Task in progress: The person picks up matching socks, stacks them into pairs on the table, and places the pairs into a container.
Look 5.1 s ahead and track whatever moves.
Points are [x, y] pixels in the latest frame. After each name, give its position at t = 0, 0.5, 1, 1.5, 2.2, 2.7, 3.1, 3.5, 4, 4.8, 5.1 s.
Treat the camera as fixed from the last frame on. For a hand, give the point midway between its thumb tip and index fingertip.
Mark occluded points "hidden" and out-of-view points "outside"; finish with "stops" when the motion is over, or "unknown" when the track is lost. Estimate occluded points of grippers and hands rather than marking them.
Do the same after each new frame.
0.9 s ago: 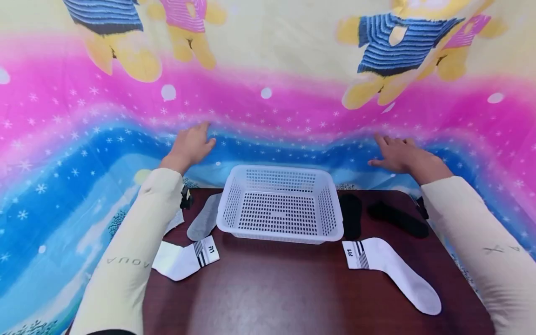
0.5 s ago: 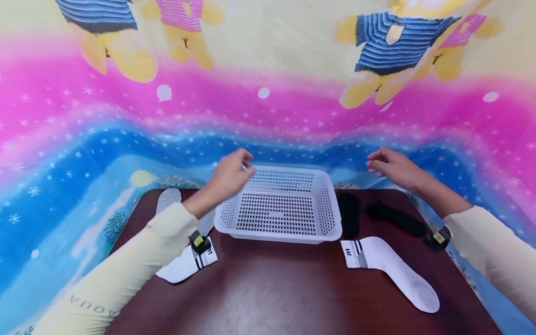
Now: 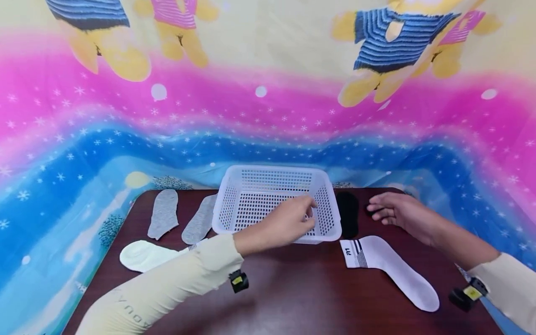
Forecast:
white sock with black stripes: [392, 262] [392, 262] [393, 262] [392, 263] [393, 264] [394, 265] [393, 264] [394, 266] [396, 267] [377, 271] [360, 271]
left hand: [318, 214] [351, 254] [365, 254] [358, 247] [354, 244] [353, 244] [358, 247] [362, 251] [364, 255] [341, 266] [322, 264]
right hand: [377, 199] [392, 239] [415, 259] [414, 271] [414, 280] [414, 279] [415, 279] [417, 277] [421, 271] [402, 273] [387, 273]

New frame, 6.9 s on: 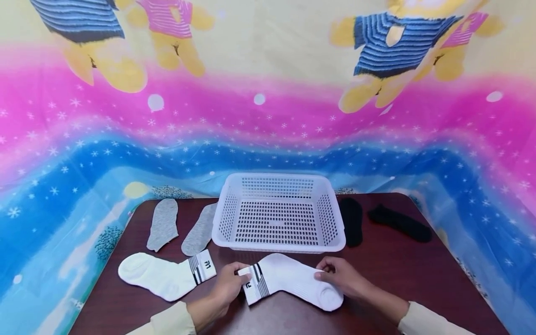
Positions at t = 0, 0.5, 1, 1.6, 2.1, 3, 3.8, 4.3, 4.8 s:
white sock with black stripes: [291, 277] [294, 277] [294, 276] [294, 277] [294, 276] [295, 276] [294, 276] [295, 276] [296, 288]
left hand: [254, 275] [255, 276] [253, 275] [251, 276] [259, 286] [261, 295] [260, 295] [261, 289] [260, 273]
right hand: [319, 276] [323, 276] [322, 274] [325, 274] [330, 287] [332, 305] [333, 302] [337, 298] [345, 281]

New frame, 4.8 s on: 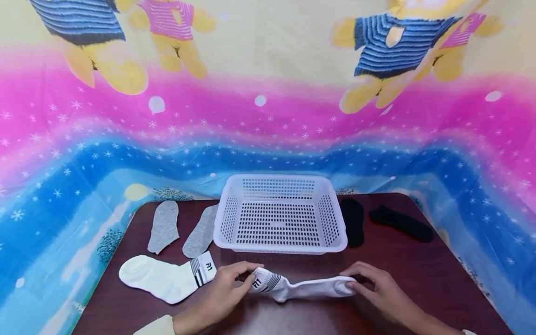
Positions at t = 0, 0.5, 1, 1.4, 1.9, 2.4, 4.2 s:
white sock with black stripes: [299, 288] [296, 297] [291, 289] [291, 291] [291, 291] [291, 286] [293, 275]
left hand: [263, 274] [256, 276] [254, 269] [252, 269] [251, 270] [251, 267] [137, 255]
right hand: [347, 282] [342, 279] [334, 273] [333, 274] [332, 274] [332, 269] [265, 285]

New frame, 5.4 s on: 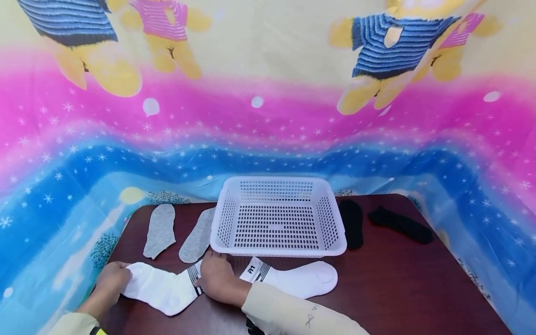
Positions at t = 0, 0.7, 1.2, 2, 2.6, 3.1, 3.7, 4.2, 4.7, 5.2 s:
white sock with black stripes: [165, 288] [165, 290] [185, 296] [256, 317] [275, 322] [276, 324] [275, 323] [282, 326] [294, 322] [278, 320]
left hand: [129, 274] [131, 271] [150, 273] unknown
right hand: [205, 271] [203, 274] [229, 291] [307, 309] [326, 318] [326, 319] [327, 321] [321, 323] [298, 316] [289, 314]

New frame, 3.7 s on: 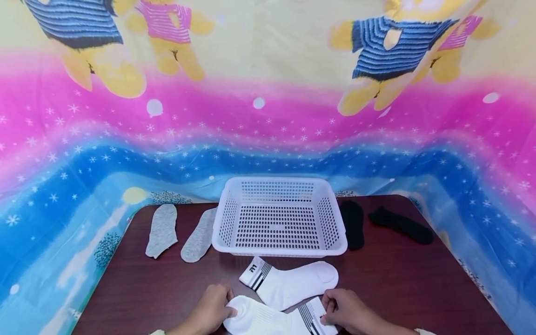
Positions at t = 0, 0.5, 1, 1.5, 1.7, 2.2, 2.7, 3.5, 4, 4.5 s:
white sock with black stripes: [276, 322] [283, 324] [295, 320] [279, 318] [269, 318] [256, 313] [254, 308] [268, 297] [278, 294] [281, 290]
left hand: [237, 309] [272, 305] [294, 314] [280, 317] [270, 312] [264, 289] [247, 270] [230, 266] [235, 278] [235, 276]
right hand: [328, 320] [322, 322] [299, 314] [290, 312] [289, 307] [263, 312] [274, 319] [313, 299] [330, 285] [332, 275]

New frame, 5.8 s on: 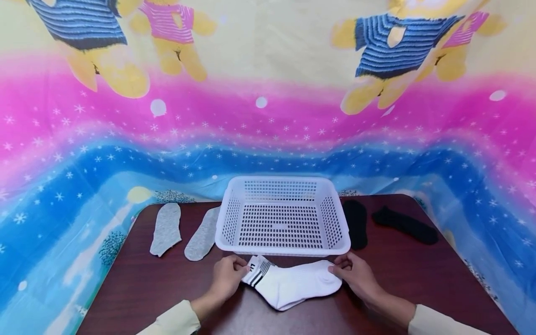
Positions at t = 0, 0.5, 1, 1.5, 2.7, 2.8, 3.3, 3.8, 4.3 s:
white sock with black stripes: [291, 284] [292, 284] [293, 285] [293, 285] [293, 307] [295, 310] [296, 313] [299, 309] [291, 290]
left hand: [250, 268] [256, 270] [255, 273] [256, 275] [253, 296] [254, 298] [253, 300] [250, 294] [244, 262]
right hand: [335, 266] [334, 266] [331, 270] [330, 271] [340, 289] [341, 290] [345, 293] [349, 285] [351, 267]

